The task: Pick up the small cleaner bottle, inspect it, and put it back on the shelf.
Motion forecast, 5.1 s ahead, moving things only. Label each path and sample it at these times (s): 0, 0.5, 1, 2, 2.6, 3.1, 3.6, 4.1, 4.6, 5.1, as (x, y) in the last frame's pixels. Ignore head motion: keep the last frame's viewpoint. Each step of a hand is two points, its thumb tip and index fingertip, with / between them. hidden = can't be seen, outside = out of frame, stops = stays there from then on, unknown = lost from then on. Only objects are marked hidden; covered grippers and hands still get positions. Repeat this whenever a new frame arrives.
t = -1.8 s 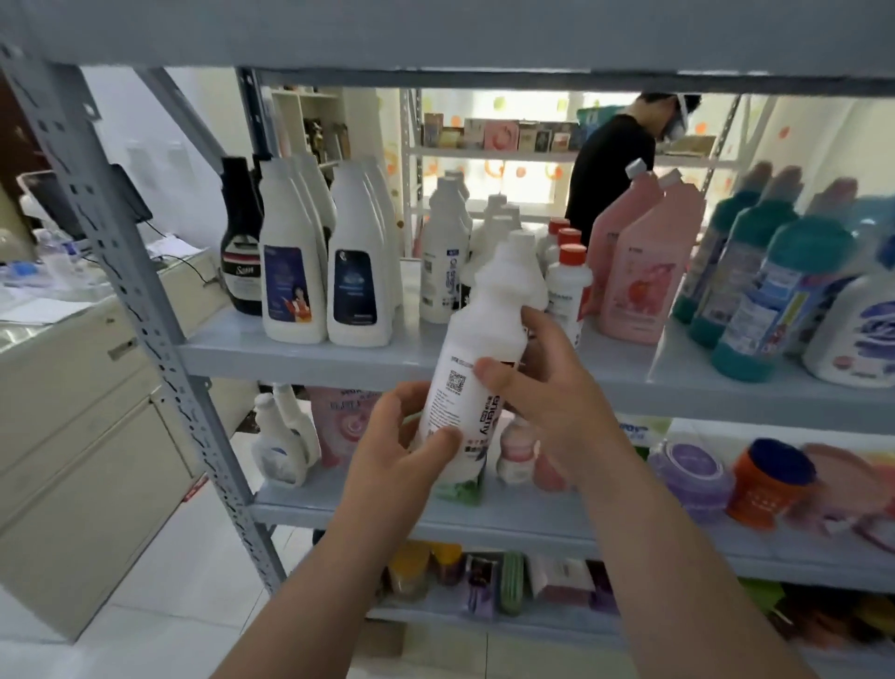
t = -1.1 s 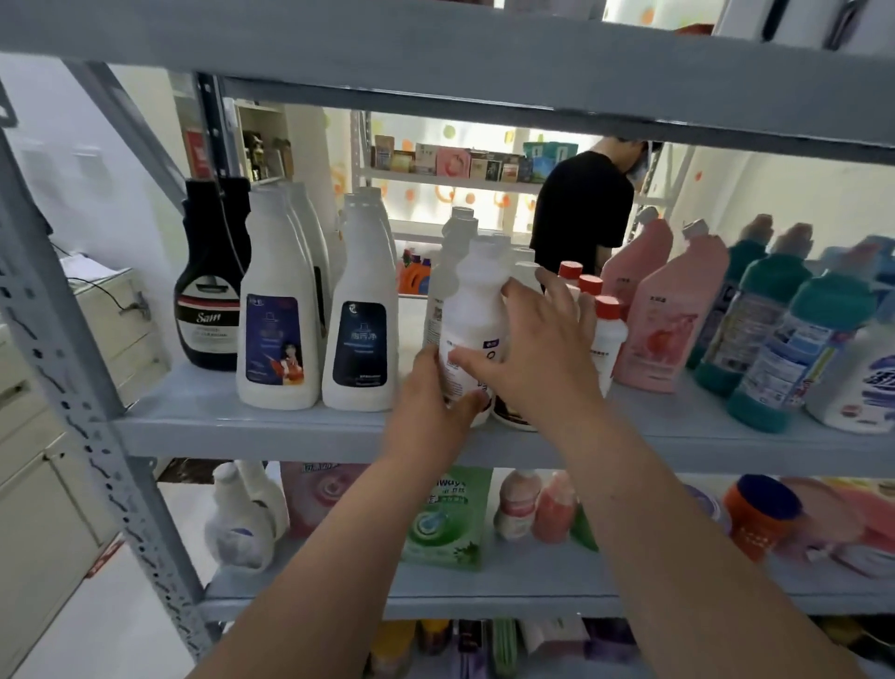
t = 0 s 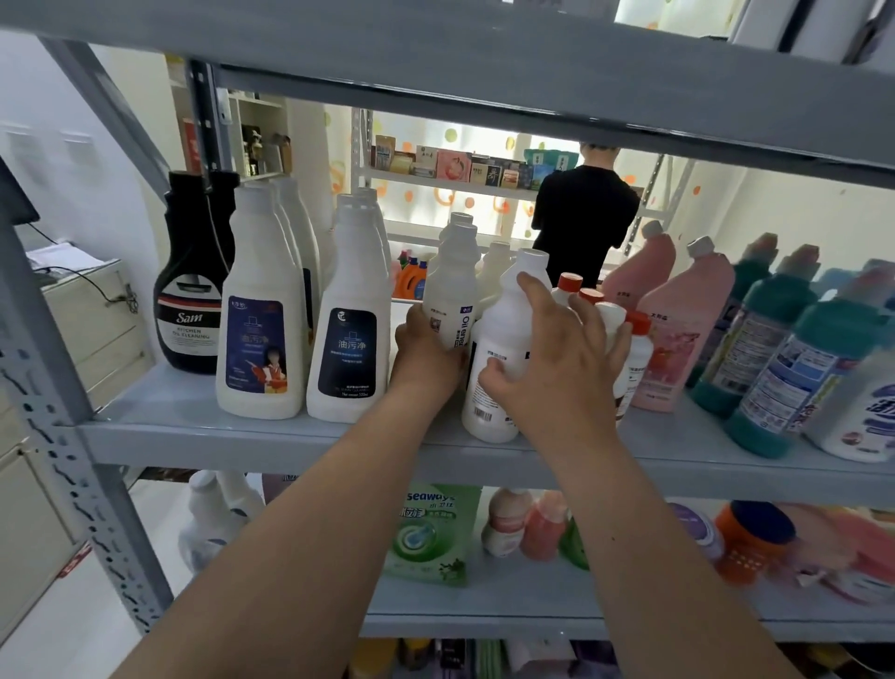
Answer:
slim white Oil enemy cleaner bottle: (503, 350) (511, 352) (517, 335) stops
slim white Oil enemy cleaner bottle: (450, 297) (449, 331) (474, 469) (391, 580) (296, 636) (275, 648) outside (286, 665) (295, 597) (453, 405)
left hand: (470, 346)/(433, 311) (470, 392)/(433, 350) (484, 519)/(457, 493) (358, 628)/(373, 606) (251, 678)/outside outside/(296, 676) outside outside outside/(251, 630) (401, 475)/(359, 394)
right hand: (496, 359)/(529, 275) (510, 356)/(533, 282) (524, 489)/(474, 465) (398, 540)/(407, 529) (363, 564)/(362, 563) (310, 583)/(305, 572) (258, 631)/(269, 582) (281, 633)/(326, 572) (314, 567)/(360, 496) (443, 433)/(504, 314)

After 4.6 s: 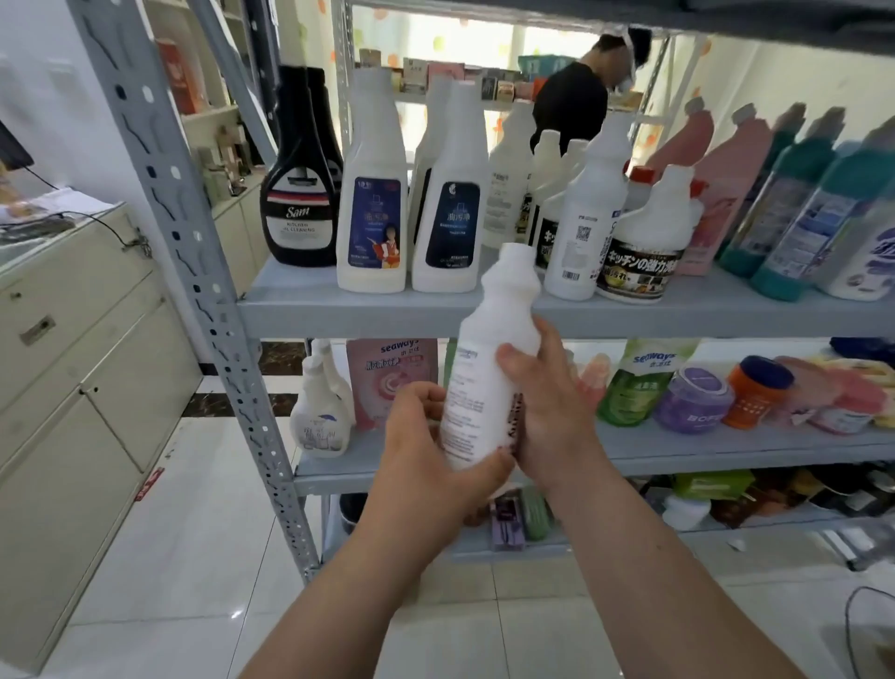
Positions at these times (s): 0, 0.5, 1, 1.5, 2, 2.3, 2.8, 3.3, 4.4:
slim white Oil enemy cleaner bottle: (489, 367) (614, 215) (691, 85) (662, 82) (596, 87) (545, 89) (507, 135) (512, 149) (506, 174)
slim white Oil enemy cleaner bottle: (510, 175) (510, 175) (517, 154) (497, 215) (492, 224) (492, 232) (490, 245) (499, 241) (506, 330)
left hand: (512, 453)/(457, 395) (546, 287)/(533, 211) (560, 151)/(553, 80) (534, 136)/(515, 90) (541, 145)/(524, 96) (545, 148)/(521, 91) (533, 187)/(507, 122) (560, 188)/(540, 81) (536, 222)/(503, 212)
right hand: (499, 347)/(503, 316) (666, 175)/(670, 118) (688, 132)/(748, 38) (688, 112)/(697, 44) (622, 97)/(611, 47) (553, 85)/(557, 38) (519, 130)/(512, 99) (521, 119)/(503, 93) (537, 297)/(501, 273)

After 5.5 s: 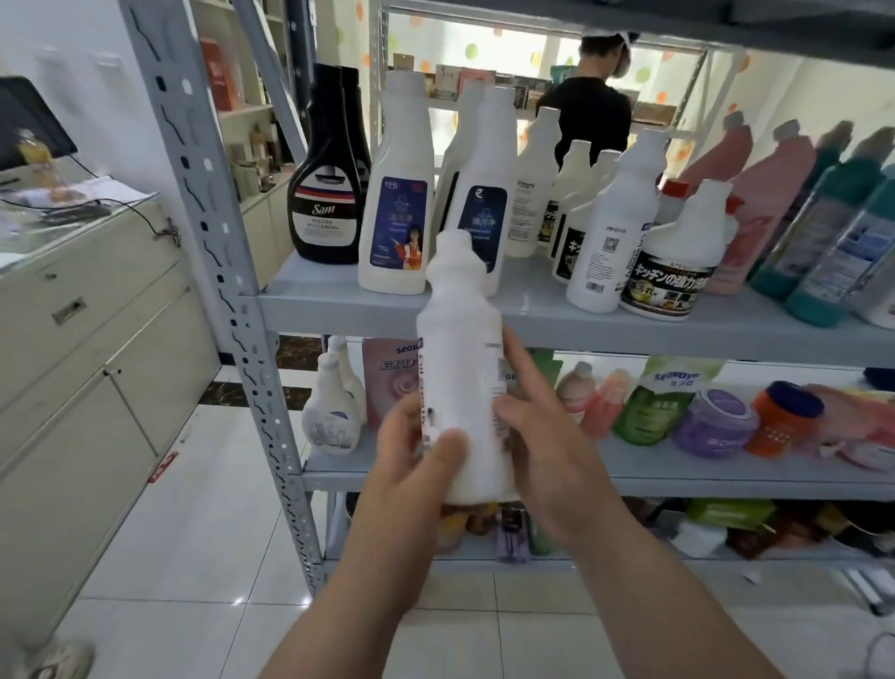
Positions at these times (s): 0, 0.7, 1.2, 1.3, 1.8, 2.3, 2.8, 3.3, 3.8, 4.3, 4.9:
slim white Oil enemy cleaner bottle: (464, 371) (547, 437) (526, 450) (513, 450) (443, 477) (496, 472) (495, 430) (588, 303) (646, 165) (623, 164) (590, 163)
left hand: (465, 440)/(456, 393) (488, 449)/(504, 424) (482, 470)/(543, 490) (472, 480)/(526, 488) (463, 511)/(413, 440) (483, 509)/(480, 458) (528, 516)/(457, 448) (547, 404)/(536, 361) (597, 293)/(565, 240) (576, 269)/(552, 217) (557, 290)/(542, 246)
right hand: (487, 397)/(488, 328) (539, 370)/(515, 363) (542, 390)/(497, 372) (537, 400)/(509, 368) (460, 491)/(467, 387) (533, 408)/(521, 354) (534, 377)/(485, 359) (563, 321)/(572, 271) (653, 181)/(666, 134) (640, 182)/(639, 132) (620, 210)/(623, 142)

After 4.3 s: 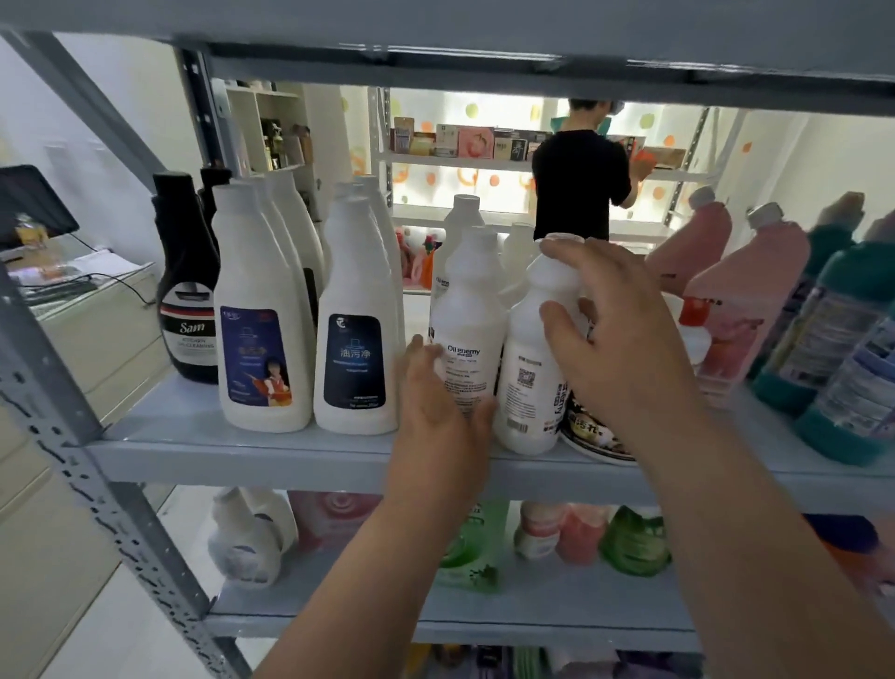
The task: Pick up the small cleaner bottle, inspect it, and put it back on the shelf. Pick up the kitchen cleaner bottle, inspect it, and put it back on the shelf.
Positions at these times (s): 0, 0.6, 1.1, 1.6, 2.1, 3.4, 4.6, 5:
slim white Oil enemy cleaner bottle: (538, 350) (536, 346) (471, 343) (455, 333) stops
slim white Oil enemy cleaner bottle: (467, 322) (460, 300) (459, 284) stops
squat white kitchen cleaner bottle with black label: (608, 420) (608, 420) (608, 420) (608, 420) (630, 386) (489, 658) outside outside
left hand: (489, 403)/(446, 344) (480, 419)/(464, 359) (441, 542)/(439, 455) (431, 550)/(436, 450) (489, 535)/(495, 457) outside/(462, 662) outside outside
right hand: (551, 304)/(544, 241) (530, 338)/(525, 253) (460, 332)/(454, 243) (501, 439)/(511, 383) (593, 430)/(671, 369) (550, 643)/(534, 595) outside outside

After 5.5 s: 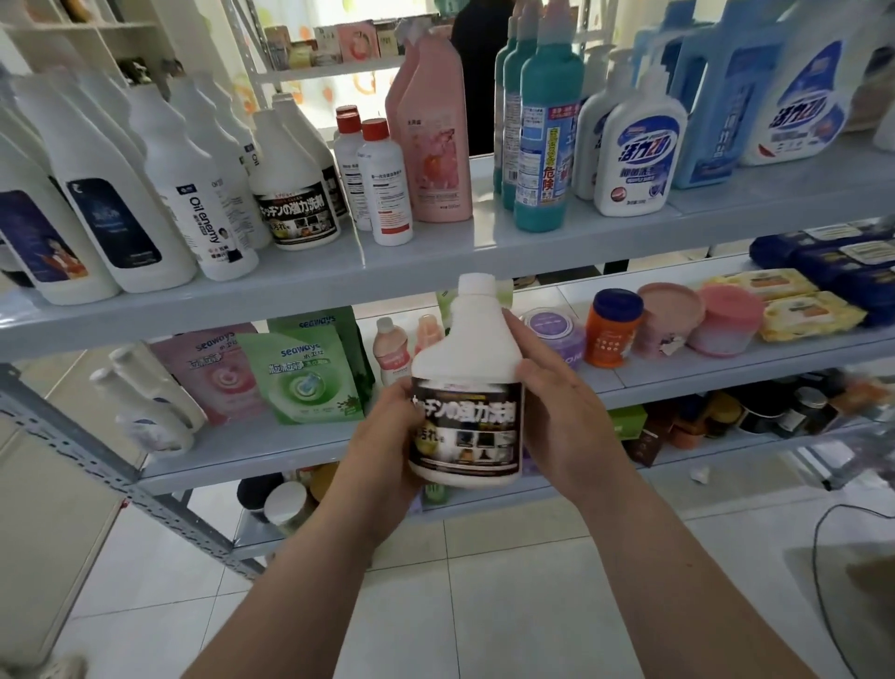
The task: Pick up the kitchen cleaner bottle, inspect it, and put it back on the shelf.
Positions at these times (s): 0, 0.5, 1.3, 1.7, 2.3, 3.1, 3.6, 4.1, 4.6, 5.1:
squat white kitchen cleaner bottle with black label: (467, 388) (454, 383) (438, 354) (356, 315) (360, 193) (388, 191) stops
squat white kitchen cleaner bottle with black label: (291, 186) (291, 186) (291, 186) (291, 186) (291, 186) (317, 192) (305, 206) (315, 273) (374, 344) (235, 368)
left hand: (438, 406)/(456, 387) (435, 397)/(476, 383) (444, 399)/(399, 357) (325, 360)/(313, 328) (296, 206)/(271, 161) (332, 193)/(280, 150) (321, 231)/(269, 182) (295, 278)/(266, 255) (316, 359)/(319, 318) (207, 388)/(242, 370)
right hand: (510, 365)/(494, 319) (482, 370)/(469, 319) (481, 340)/(440, 342) (384, 323)/(385, 272) (352, 220)/(379, 154) (379, 221)/(403, 155) (383, 220)/(419, 160) (347, 279)/(333, 269) (406, 336)/(389, 331) (254, 392)/(241, 350)

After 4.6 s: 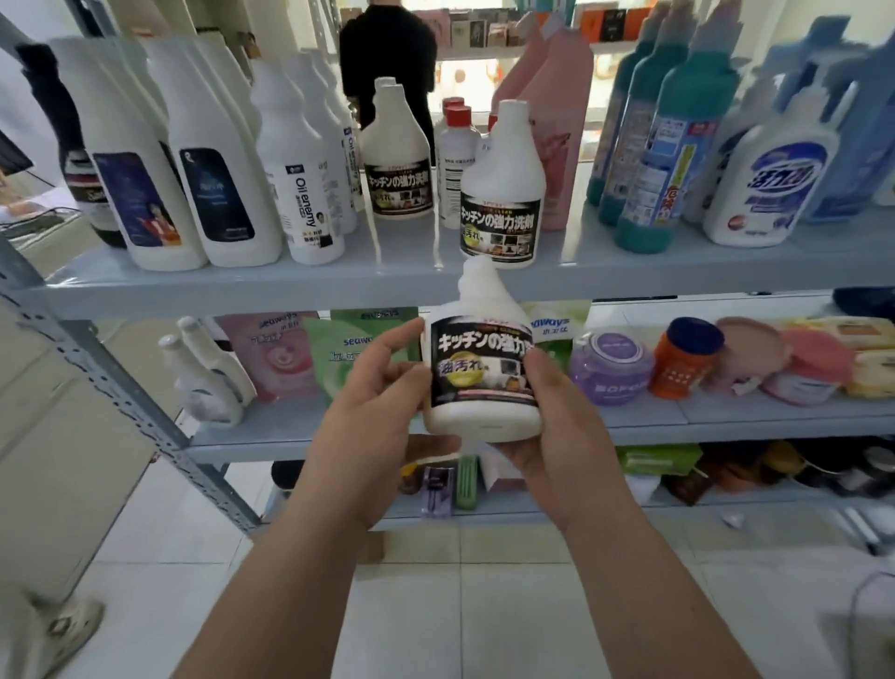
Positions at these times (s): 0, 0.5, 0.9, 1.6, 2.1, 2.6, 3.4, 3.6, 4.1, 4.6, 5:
squat white kitchen cleaner bottle with black label: (480, 357) (315, 362) (280, 425) (258, 435) (272, 409) (251, 392) (310, 384) (288, 373) (345, 326) (495, 224) (599, 188)
left hand: (425, 367)/(434, 325) (314, 384)/(341, 366) (251, 409)/(304, 421) (249, 435)/(278, 441) (254, 412)/(284, 404) (250, 390)/(299, 396) (246, 422)/(277, 389) (260, 403)/(264, 383) (316, 377)/(327, 351) (448, 270)/(458, 227) (425, 187)/(407, 136)
right hand: (530, 356)/(497, 344) (356, 393)/(348, 346) (277, 408)/(311, 393) (249, 427)/(281, 392) (277, 405)/(319, 373) (273, 389)/(268, 351) (381, 386)/(313, 376) (319, 383)/(344, 337) (368, 353)/(387, 294) (486, 249)/(546, 187) (569, 220)/(661, 146)

